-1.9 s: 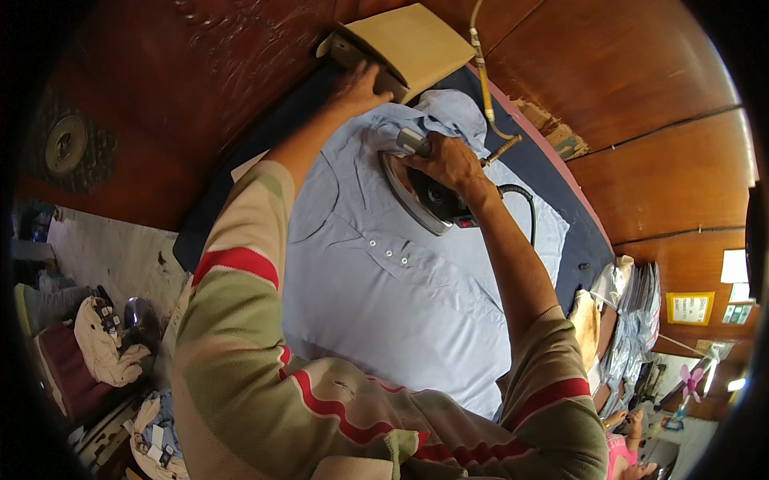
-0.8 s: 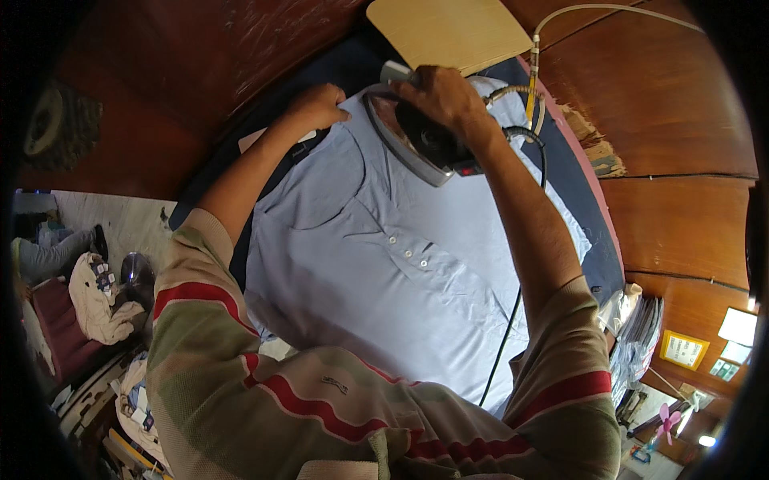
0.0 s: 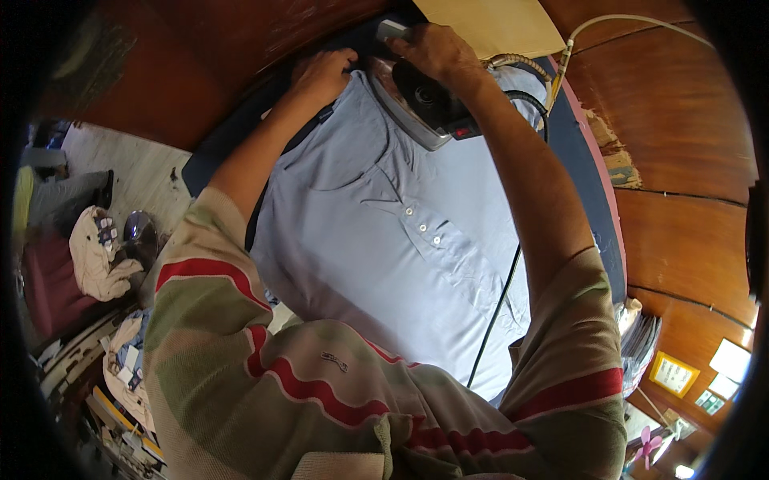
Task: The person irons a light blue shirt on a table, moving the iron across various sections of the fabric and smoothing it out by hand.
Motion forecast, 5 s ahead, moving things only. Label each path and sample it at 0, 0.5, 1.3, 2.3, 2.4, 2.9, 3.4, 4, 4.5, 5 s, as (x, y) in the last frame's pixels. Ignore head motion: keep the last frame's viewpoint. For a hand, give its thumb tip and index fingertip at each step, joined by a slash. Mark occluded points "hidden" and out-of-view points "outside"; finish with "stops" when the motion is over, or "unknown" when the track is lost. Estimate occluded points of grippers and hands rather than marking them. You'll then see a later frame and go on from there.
black and silver steam iron: (423, 101) (408, 112) (367, 140) (459, 183) (455, 181) (450, 170) (431, 111) (459, 123) (445, 112) (436, 104)
light blue buttoned shirt: (442, 258) (430, 260) (418, 270) (445, 276) (445, 276) (445, 276) (442, 261) stops
left hand: (343, 77)/(346, 61) (291, 124)/(279, 105) (273, 159)/(265, 160) (284, 151)/(269, 137) (316, 154)/(304, 134) (378, 162)/(369, 158) (355, 75)/(357, 59) (387, 73)/(380, 60) (372, 67)/(356, 63) (359, 68)/(356, 60)
right hand: (392, 47)/(415, 47) (378, 62)/(398, 57) (346, 134)/(355, 102) (444, 162)/(460, 143) (438, 158)/(458, 140) (433, 122)/(456, 118) (408, 54)/(429, 53) (449, 78)/(464, 70) (430, 54)/(448, 51) (413, 52)/(431, 46)

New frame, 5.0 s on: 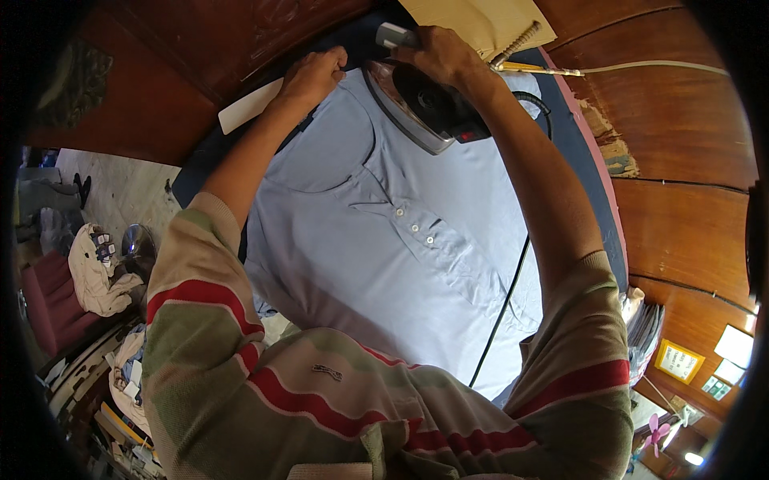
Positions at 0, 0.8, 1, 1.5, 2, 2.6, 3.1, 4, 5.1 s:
black and silver steam iron: (423, 102) (384, 121) (383, 120) (408, 122) (434, 178) (527, 291) (552, 276) (537, 235) (550, 178)
light blue buttoned shirt: (441, 262) (439, 262) (440, 261) (442, 262) (441, 262) (441, 262) (441, 262) (423, 255) (418, 252)
left hand: (342, 71)/(338, 63) (266, 164)/(261, 161) (265, 163)/(260, 161) (262, 162)/(256, 155) (335, 155)/(336, 141) (349, 138)/(350, 122) (449, 138)/(469, 121) (498, 82)/(506, 81) (493, 97)/(497, 89)
right hand: (395, 50)/(413, 42) (343, 86)/(365, 70) (347, 86)/(365, 67) (380, 88)/(396, 71) (409, 145)/(430, 128) (515, 286)/(523, 267) (570, 256)/(576, 253) (542, 217)/(553, 212) (559, 136)/(566, 140)

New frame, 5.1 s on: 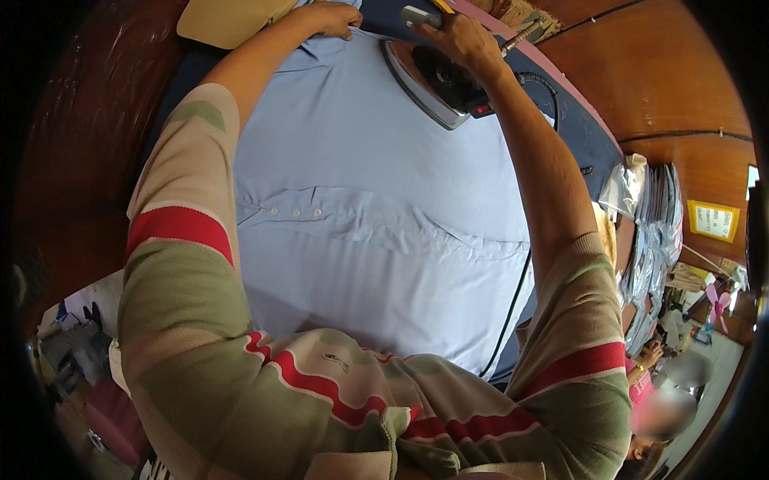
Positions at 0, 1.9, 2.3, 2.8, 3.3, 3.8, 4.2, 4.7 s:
black and silver steam iron: (437, 79) (521, 119) (511, 141) (498, 113) (432, 67) (473, 142) (480, 96) (466, 91)
light blue buttoned shirt: (361, 222) (380, 215) (377, 224) (382, 228) (364, 226) (374, 226) (382, 212) (373, 209)
left hand: (344, 38)/(347, 28) (419, 68)/(426, 52) (450, 64)/(439, 62) (355, 47)/(360, 36) (358, 31)/(345, 31) (406, 52)/(400, 46) (397, 31)/(393, 25) (342, 23)/(334, 23)
right hand: (414, 31)/(436, 31) (517, 76)/(527, 74) (505, 107)/(514, 97) (481, 75)/(491, 61) (412, 23)/(432, 26) (462, 114)/(479, 101) (467, 53)/(483, 56) (441, 52)/(455, 42)

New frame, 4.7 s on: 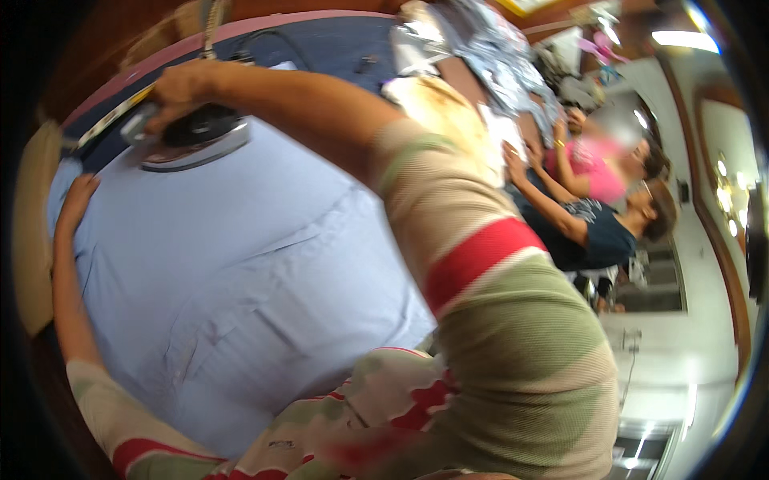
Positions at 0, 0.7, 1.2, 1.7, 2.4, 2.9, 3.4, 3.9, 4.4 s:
black and silver steam iron: (196, 136) (140, 166) (332, 90) (314, 95) (345, 170) (220, 266) (336, 175) (337, 136) (436, 136)
light blue buttoned shirt: (246, 276) (243, 300) (249, 275) (249, 275) (250, 285) (257, 289) (255, 278) (238, 281) (238, 281)
left hand: (92, 182)/(89, 186) (89, 190)/(85, 184) (128, 191)/(109, 170) (124, 193)/(106, 171) (247, 286)/(246, 281) (258, 295)/(256, 291) (250, 291)/(247, 287) (253, 288)/(243, 274) (246, 278)/(233, 267)
right hand: (146, 139)/(156, 109) (98, 159)/(111, 135) (302, 50)/(315, 43) (288, 57)/(297, 49) (338, 165)/(325, 139) (184, 298)/(166, 260) (313, 168)/(300, 140) (323, 125)/(316, 95) (430, 110)/(432, 89)

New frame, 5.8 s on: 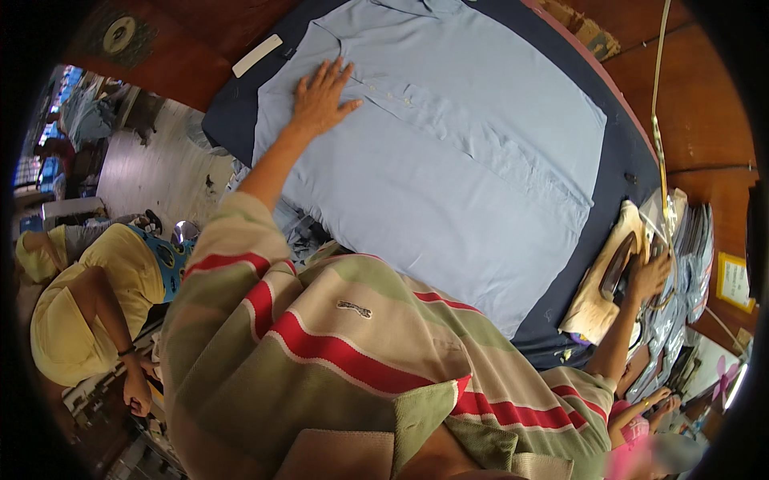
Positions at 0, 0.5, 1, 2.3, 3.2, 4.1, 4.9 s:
black and silver steam iron: (625, 266) (626, 270) (482, 151) (404, 69) (480, 120) (482, 114) (518, 167)
left hand: (355, 103)/(348, 68) (337, 70)/(324, 64) (347, 60)/(334, 62) (333, 62)/(329, 65) (340, 53)/(328, 59) (334, 88)/(342, 63) (398, 88)/(400, 76)
right hand: (639, 243)/(661, 238) (638, 248)/(648, 238) (476, 122)/(491, 108) (383, 45)/(384, 28) (476, 104)/(475, 85) (465, 79)/(486, 76) (515, 145)/(531, 143)

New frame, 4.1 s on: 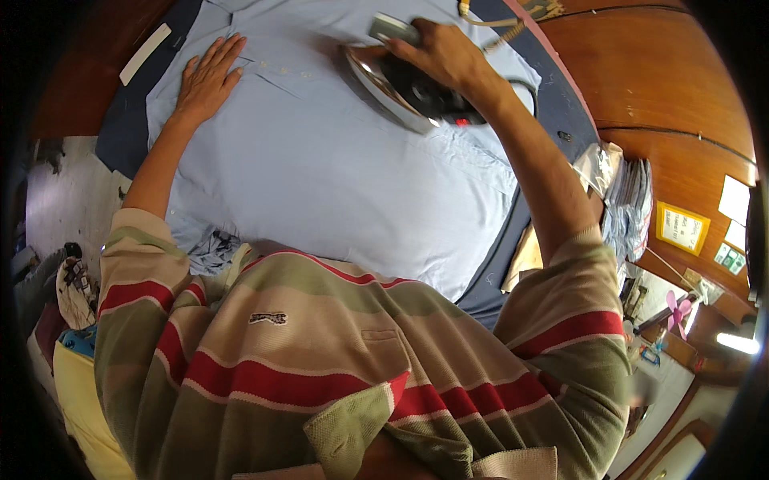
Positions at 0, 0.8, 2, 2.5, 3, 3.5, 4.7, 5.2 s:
black and silver steam iron: (406, 85) (448, 140) (380, 116) (368, 112) (355, 115) (409, 124) (515, 184) (502, 185)
left hand: (233, 70)/(241, 40) (305, 61)/(308, 46) (231, 77)/(233, 70) (246, 84)/(252, 81) (269, 75)/(276, 50) (256, 72)/(268, 40) (295, 86)/(307, 54) (296, 85)/(307, 53)
right hand: (387, 46)/(411, 41) (445, 118)/(463, 112) (370, 91)/(385, 70) (355, 83)/(371, 67) (343, 93)/(358, 72) (393, 98)/(411, 80) (520, 174)/(524, 158) (509, 177)/(515, 161)

